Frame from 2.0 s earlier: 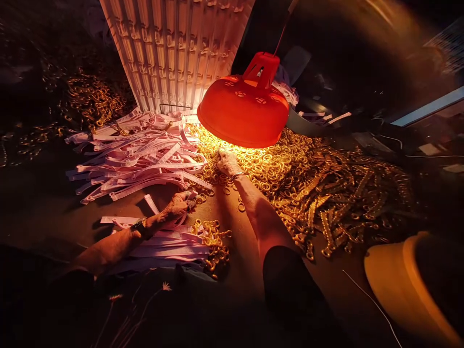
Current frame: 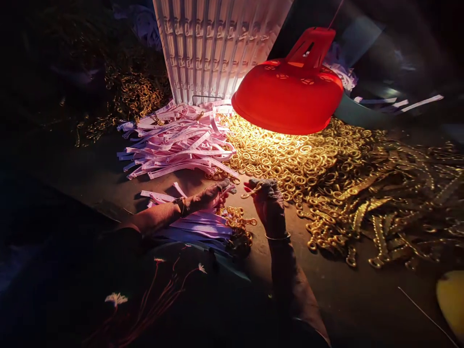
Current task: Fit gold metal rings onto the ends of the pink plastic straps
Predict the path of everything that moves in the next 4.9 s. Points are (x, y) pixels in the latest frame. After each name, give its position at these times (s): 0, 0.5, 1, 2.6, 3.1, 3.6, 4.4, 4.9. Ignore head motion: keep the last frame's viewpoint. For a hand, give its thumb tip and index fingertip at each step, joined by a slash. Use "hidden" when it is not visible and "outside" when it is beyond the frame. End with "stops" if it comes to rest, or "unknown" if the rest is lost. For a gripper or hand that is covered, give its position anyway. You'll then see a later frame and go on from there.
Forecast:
pink plastic strap: (181, 191) (182, 194) (182, 195) (173, 209) (193, 211) (180, 220) hidden hidden
pink plastic strap: hidden hidden hidden hidden hidden (223, 166) (184, 188) (189, 190)
gold metal ring clasp: (250, 192) (240, 189) (239, 192) (224, 231) (234, 214) hidden hidden hidden
left hand: (234, 183)/(232, 191) (242, 188)/(233, 191) (243, 194)/(232, 196) (230, 234)/(220, 240) (229, 212)/(229, 211) (223, 156)/(224, 151) (225, 186)/(230, 182) (231, 199)/(224, 200)
right hand: (259, 182)/(255, 183) (244, 185)/(241, 190) (242, 184)/(242, 193) unknown

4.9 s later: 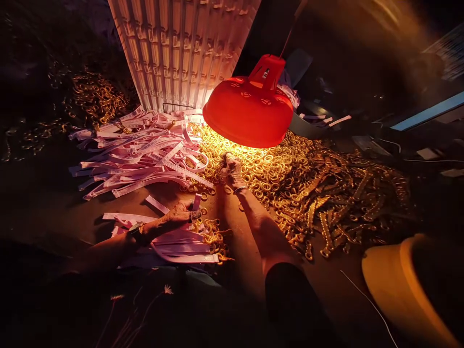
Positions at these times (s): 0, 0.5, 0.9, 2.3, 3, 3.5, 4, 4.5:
pink plastic strap: (161, 207) (160, 206) (158, 205) (159, 205) (160, 214) (162, 216) (157, 223) (154, 239)
gold metal ring clasp: hidden (223, 151) (219, 192) (212, 199) (217, 202) (218, 204) (213, 240) (204, 266)
right hand: (220, 160)/(219, 161) (220, 156)/(219, 157) (220, 187)/(221, 193) (216, 197)/(214, 199) unknown

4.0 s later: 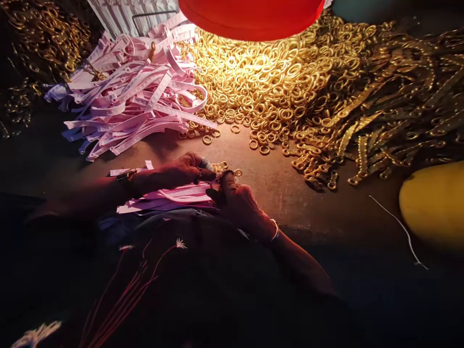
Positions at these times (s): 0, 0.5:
pink plastic strap: (152, 169) (156, 185)
gold metal ring clasp: (217, 179) (210, 203)
left hand: (220, 177)/(208, 179) (214, 207)/(204, 209)

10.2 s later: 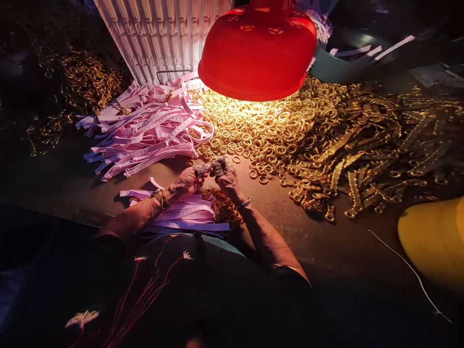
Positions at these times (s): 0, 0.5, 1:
pink plastic strap: (158, 186) (160, 189) (166, 194)
left hand: (210, 161)/(206, 170) (216, 170)/(208, 176) (213, 176)/(203, 181)

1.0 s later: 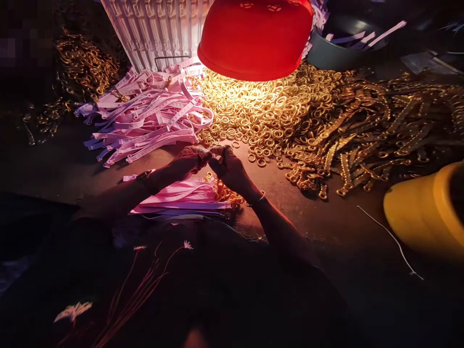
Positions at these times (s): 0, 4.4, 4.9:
right hand: (210, 159)/(214, 160) (230, 121)/(227, 121) (224, 106)/(221, 104)

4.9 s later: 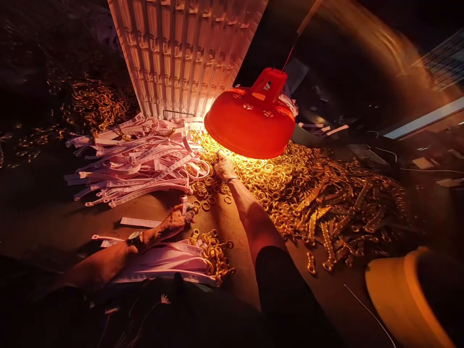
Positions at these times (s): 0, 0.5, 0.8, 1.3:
gold metal ring clasp: (219, 155) (224, 183) (211, 208) (208, 211)
left hand: (200, 215)/(200, 216) (206, 207)/(208, 207) (210, 210)/(206, 214) (209, 212)/(202, 216)
right hand: (218, 160)/(216, 159) (229, 187)/(219, 191) (214, 205)/(214, 210) (210, 207)/(210, 211)

